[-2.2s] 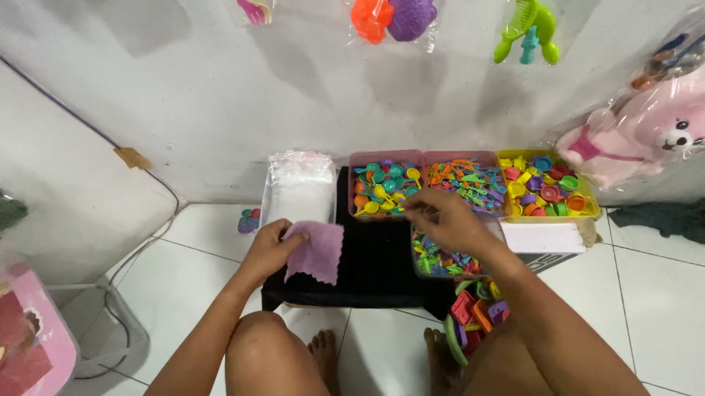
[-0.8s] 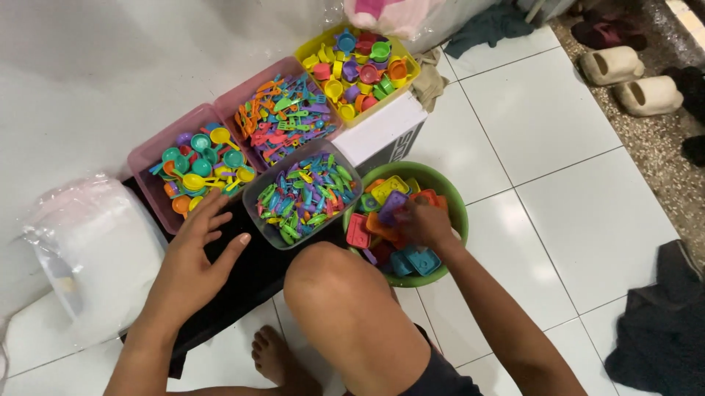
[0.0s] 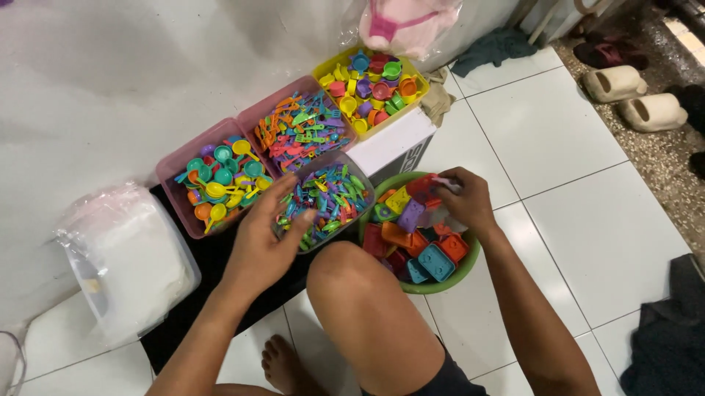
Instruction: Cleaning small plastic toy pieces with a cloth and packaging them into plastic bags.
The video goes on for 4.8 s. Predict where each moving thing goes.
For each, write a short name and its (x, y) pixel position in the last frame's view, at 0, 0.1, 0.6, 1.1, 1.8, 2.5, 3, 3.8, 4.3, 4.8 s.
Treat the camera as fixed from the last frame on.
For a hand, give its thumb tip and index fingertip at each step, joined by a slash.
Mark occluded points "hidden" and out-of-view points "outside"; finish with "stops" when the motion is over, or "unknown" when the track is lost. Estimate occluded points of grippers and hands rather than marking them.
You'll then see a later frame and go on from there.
purple and white cloth: (446, 187) (450, 187) (454, 194) (453, 187) (475, 158) (249, 151) (120, 144) (148, 206) (127, 184) (190, 192)
red toy stove with blue burners: (423, 189) (423, 189) (416, 167) (422, 167) (335, 156) (138, 197) (127, 193) (135, 197) (138, 205) (144, 211)
left hand: (312, 215)/(294, 179) (374, 206)/(351, 159) (411, 180)/(405, 168) (418, 181)/(414, 166) (327, 158)/(322, 154) (121, 203)/(125, 199) (112, 199)/(120, 189) (134, 191)/(148, 191) (110, 188)/(121, 193) (132, 198)/(140, 205)
right hand: (436, 193)/(436, 176) (441, 188)/(438, 174) (449, 177)/(452, 171) (457, 195)/(460, 190) (484, 125)/(476, 125) (228, 86)/(239, 108) (127, 149)/(165, 151) (154, 202)/(102, 171) (122, 177)/(83, 123) (181, 176)/(179, 165)

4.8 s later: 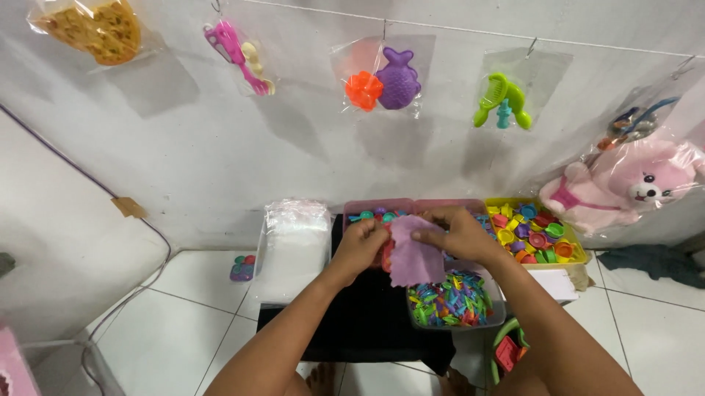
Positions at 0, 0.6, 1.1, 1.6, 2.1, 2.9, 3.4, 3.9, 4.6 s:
purple and white cloth: (415, 253) (387, 215) (402, 228) (408, 234) (384, 222) (403, 230) (402, 231) (392, 234) (402, 232)
red toy stove with blue burners: (387, 249) (396, 240) (402, 246) (399, 228) (372, 211) (378, 237) (382, 243) (383, 253) (379, 242)
left hand: (386, 237)/(387, 243) (392, 222)/(394, 221) (405, 232)/(389, 222) (412, 244)/(392, 211) (373, 225)/(371, 211) (390, 255)/(386, 224) (396, 259)/(392, 225) (406, 269)/(405, 249) (390, 258)/(390, 216)
right hand: (419, 240)/(420, 233) (408, 240)/(395, 217) (413, 236)/(399, 222) (417, 229)/(403, 226) (399, 247)/(389, 229) (400, 235)/(419, 211) (411, 228)/(415, 226) (398, 241)/(400, 235) (410, 232)/(410, 226)

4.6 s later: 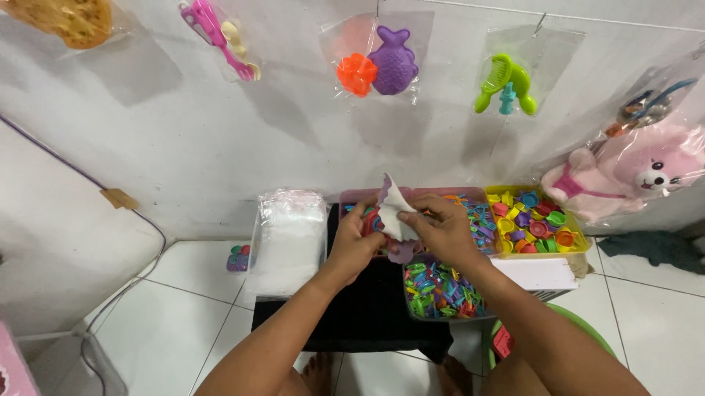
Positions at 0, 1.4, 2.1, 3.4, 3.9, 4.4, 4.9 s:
purple and white cloth: (397, 216) (405, 223) (391, 213) (384, 221) (372, 235) (370, 224) (365, 220)
left hand: (384, 242)/(385, 199) (369, 223)/(369, 208) (361, 201)/(364, 202) (363, 206)/(385, 205) (328, 185)/(366, 194) (336, 191)/(358, 192) (336, 194)/(353, 192)
right hand: (405, 215)/(405, 209) (431, 229)/(403, 212) (375, 226)/(373, 218) (377, 243)/(371, 218) (395, 265)/(360, 236) (412, 246)/(370, 208) (403, 247)/(371, 206)

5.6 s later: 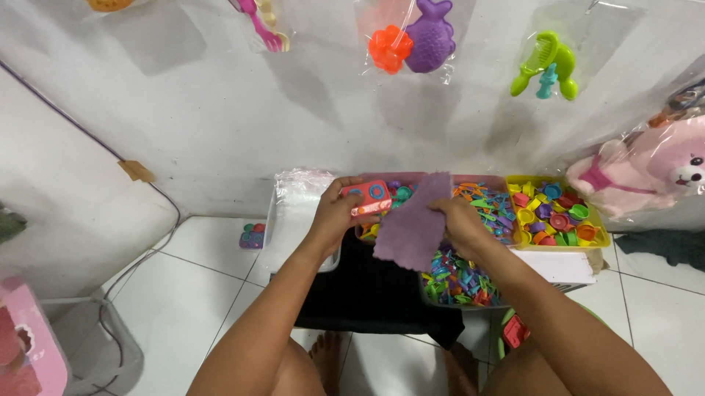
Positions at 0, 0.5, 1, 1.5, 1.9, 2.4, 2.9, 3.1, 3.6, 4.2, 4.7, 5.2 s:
purple and white cloth: (415, 223) (452, 189) (424, 216) (406, 225) (391, 215) (387, 215) (405, 222) (408, 227) (395, 204) (406, 201) (412, 212) (408, 209)
red toy stove with blue burners: (367, 198) (393, 292) stops
small yellow toy cup: hidden hidden hidden hidden hidden hidden (479, 181) (424, 199) (417, 205) (435, 207) (428, 203) (435, 199)
left hand: (363, 194)/(361, 179) (388, 282)/(393, 275) (384, 191)/(403, 203) (389, 192)/(398, 195) (371, 184)/(383, 190) (371, 184)/(380, 191) (385, 187)/(396, 195) (396, 189)/(404, 195) (415, 196)/(407, 193) (451, 227)/(411, 246) (419, 185)/(410, 186) (372, 194)/(370, 214)
right hand: (431, 201)/(435, 211) (465, 177)/(481, 182) (438, 202)/(441, 201) (502, 183)/(495, 172) (542, 220)/(537, 207) (529, 219)/(527, 210) (474, 188)/(491, 187) (425, 202)/(433, 213) (411, 217)/(412, 200) (436, 197)/(433, 200) (428, 200)/(433, 195) (428, 212)/(437, 178)

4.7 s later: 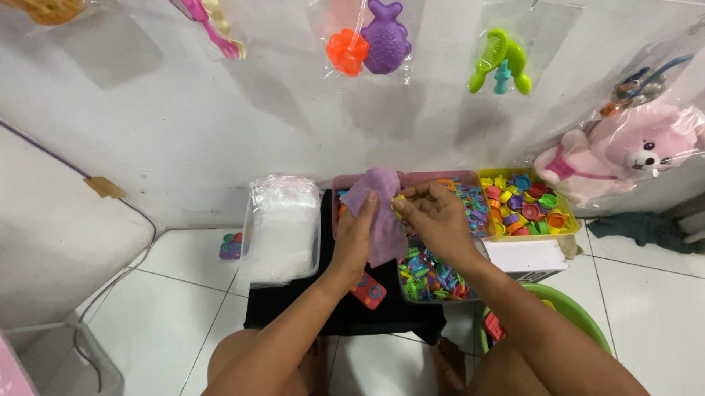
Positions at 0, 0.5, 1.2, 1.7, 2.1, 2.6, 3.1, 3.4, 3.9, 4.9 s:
purple and white cloth: (381, 215) (379, 211) (377, 224) (380, 218) (390, 231) (385, 249) (382, 232) (380, 200) (386, 209) (382, 227)
small yellow toy cup: (398, 205) (402, 200) (399, 212) (397, 209) (389, 213) (384, 230) (388, 221) (391, 220) (401, 216) hidden
left hand: (384, 188)/(379, 188) (343, 199)/(341, 219) (384, 202)/(382, 207) (400, 222)/(384, 201) (391, 217)/(393, 209) (376, 209)/(384, 209) (379, 206)/(385, 209) (361, 199)/(385, 201) (397, 225)/(392, 205) (391, 221)/(384, 216)
right hand: (397, 202)/(402, 196) (397, 213)/(402, 180) (389, 222)/(398, 188) (401, 215)/(396, 189) (389, 223)/(387, 202) (382, 214)/(385, 210) (393, 211)/(394, 205) (399, 217)/(405, 203) (408, 212)/(410, 206) (405, 218)/(396, 215)

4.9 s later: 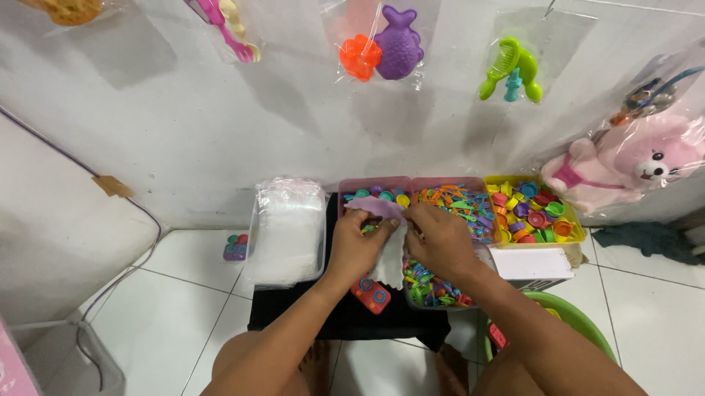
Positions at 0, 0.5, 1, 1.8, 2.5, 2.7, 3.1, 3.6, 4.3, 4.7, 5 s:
small yellow toy cup: hidden hidden hidden hidden (409, 207) (410, 208) (408, 205) (406, 222) (421, 201) (391, 205) (406, 205)
left hand: (397, 222)/(390, 217) (397, 217)/(387, 222) (394, 214)/(402, 211) (406, 218)/(401, 212) (392, 216)/(396, 212) (400, 220)/(398, 215) (396, 216)/(400, 224) (394, 216)/(402, 211) (367, 208)/(372, 211) (352, 202)/(365, 200) (381, 213)/(383, 216)
right hand: (411, 220)/(403, 217) (413, 221)/(406, 215) (413, 216)/(414, 213) (413, 216)/(416, 211) (421, 216)/(424, 220) (420, 218)/(429, 224) (417, 212)/(427, 221) (417, 220)/(422, 224) (424, 207)/(437, 222) (388, 221)/(408, 232) (403, 215)/(418, 226)

